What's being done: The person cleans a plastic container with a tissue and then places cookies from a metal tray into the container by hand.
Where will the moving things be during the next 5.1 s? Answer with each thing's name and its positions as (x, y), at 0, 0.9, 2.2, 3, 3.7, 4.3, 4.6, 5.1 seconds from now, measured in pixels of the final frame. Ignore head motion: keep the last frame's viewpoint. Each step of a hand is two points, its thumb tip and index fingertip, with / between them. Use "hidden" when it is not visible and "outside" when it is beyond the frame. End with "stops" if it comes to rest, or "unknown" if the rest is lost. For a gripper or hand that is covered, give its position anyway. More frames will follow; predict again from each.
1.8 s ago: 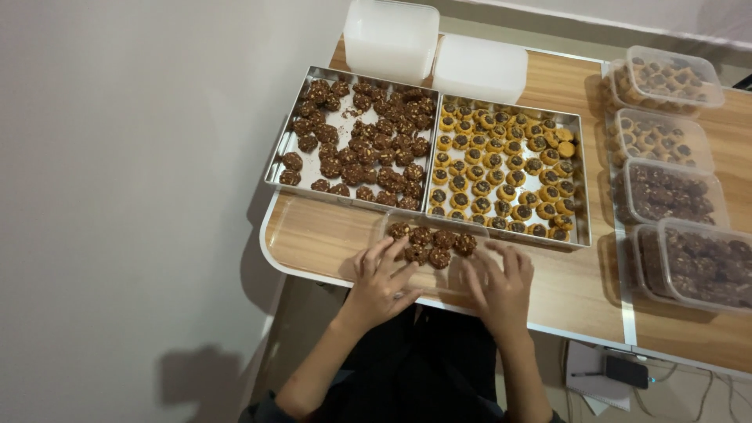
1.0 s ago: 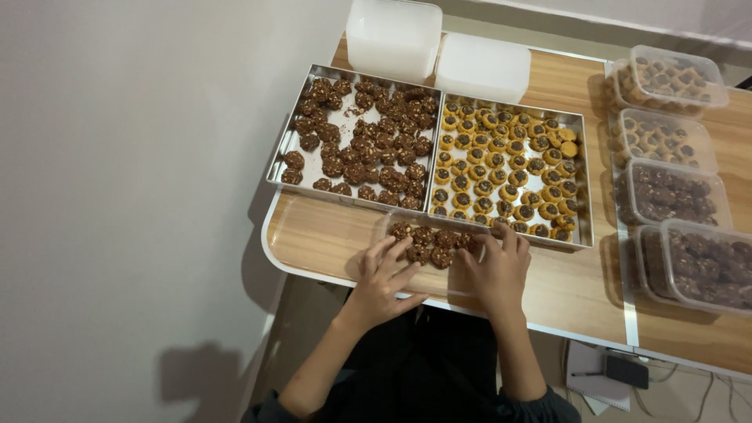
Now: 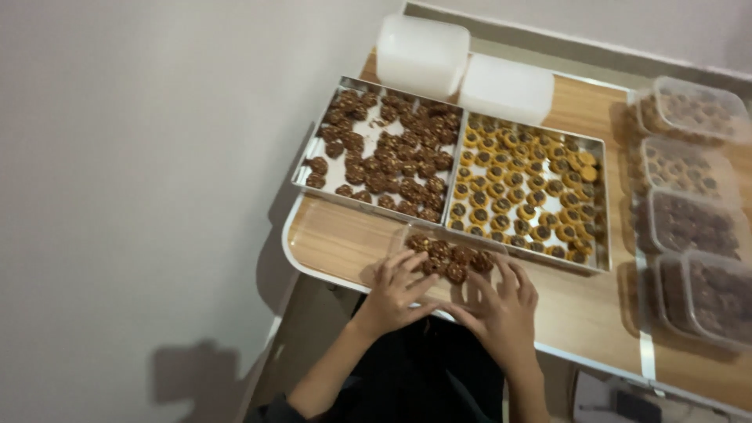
chocolate nut cookie: (358, 113) (358, 113) (358, 113) (358, 113) (358, 113) (368, 101) (377, 122) (381, 127)
left hand: (443, 304)/(440, 274) (277, 251)/(281, 247) (306, 202)/(299, 193) (296, 174)/(285, 160) (364, 112)/(349, 103) (377, 115)/(364, 99) (381, 136)/(372, 123) (322, 96)/(341, 86)
right hand: (445, 309)/(468, 274) (547, 296)/(548, 296) (539, 295)/(539, 296) stops

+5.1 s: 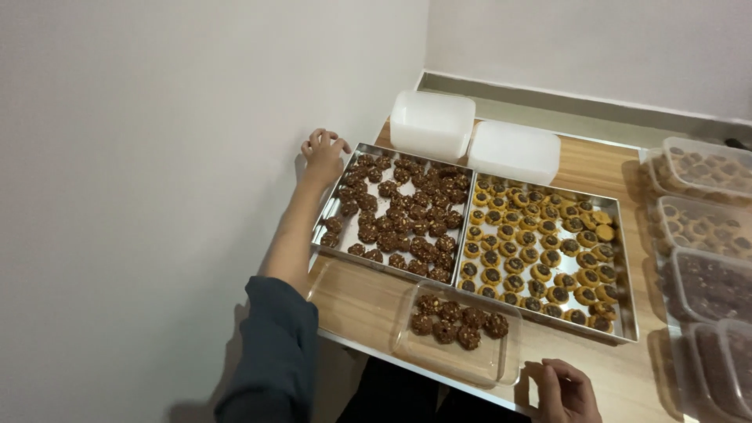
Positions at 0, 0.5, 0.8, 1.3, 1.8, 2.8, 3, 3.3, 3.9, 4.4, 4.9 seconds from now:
left hand: (334, 163)/(351, 155) (352, 186)/(344, 180) (359, 189)/(347, 183) (373, 176)/(375, 156) (396, 178)/(386, 169) (395, 173)/(384, 167) (390, 175)/(382, 159) (394, 176)/(382, 162) (349, 188)/(340, 190) (434, 182)/(433, 177) (442, 166)/(445, 160)

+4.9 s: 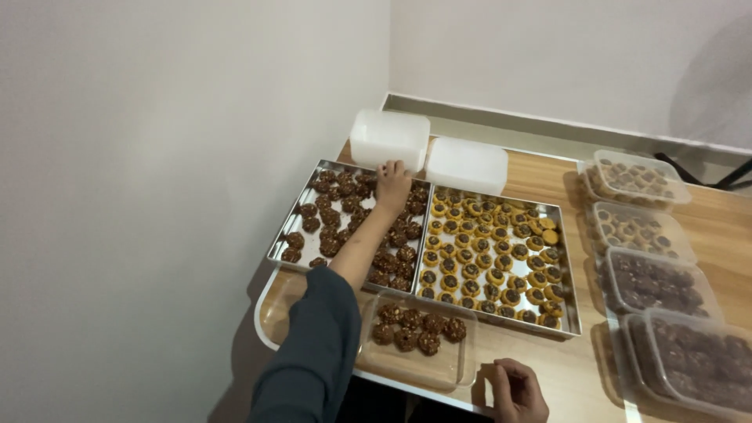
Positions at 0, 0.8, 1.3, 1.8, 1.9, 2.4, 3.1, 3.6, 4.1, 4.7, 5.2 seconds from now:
chocolate nut cookie: hidden (310, 231) (315, 242) stops
left hand: (405, 181)/(407, 176) (319, 227)/(312, 232) (305, 251)/(315, 244) (302, 245)/(314, 243) (304, 245)/(312, 245) (303, 288)/(303, 275) (299, 294)/(305, 283) (299, 295)/(306, 284) (298, 299)/(301, 285) (370, 272)/(377, 250) (398, 278)/(382, 263)
right hand: (495, 362)/(493, 365) (511, 375)/(512, 374) (505, 375)/(505, 374) (505, 377)/(505, 375) (505, 377)/(505, 375) (502, 376)/(503, 374) (500, 364)/(499, 362) (506, 363)/(506, 361) (514, 362)/(514, 362) stops

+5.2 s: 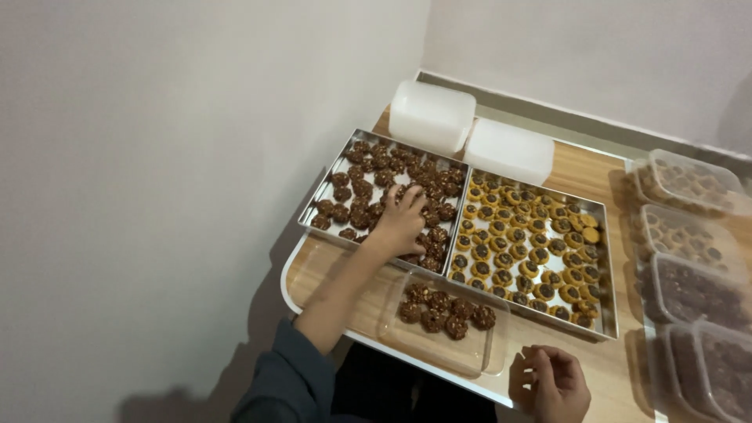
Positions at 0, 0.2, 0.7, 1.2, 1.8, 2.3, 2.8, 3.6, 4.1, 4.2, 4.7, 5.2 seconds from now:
chocolate nut cookie: (423, 241) (420, 230) (365, 176) (389, 183) hidden hidden hidden hidden hidden hidden hidden hidden
left hand: (423, 255)/(408, 238) (429, 247)/(410, 233) (377, 186)/(364, 165) (395, 196)/(391, 172) (399, 181)/(399, 172) (401, 180)/(405, 165) (388, 232)/(378, 218) (388, 233)/(400, 232) (391, 229)/(406, 224) (401, 237)/(396, 226) (403, 244)/(387, 227) (403, 244)/(385, 232)

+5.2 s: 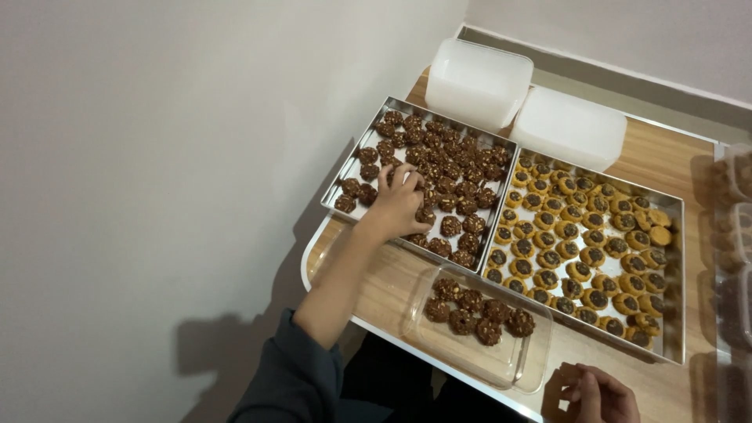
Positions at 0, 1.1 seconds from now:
left hand: (433, 233)/(414, 218) (407, 229)/(417, 214)

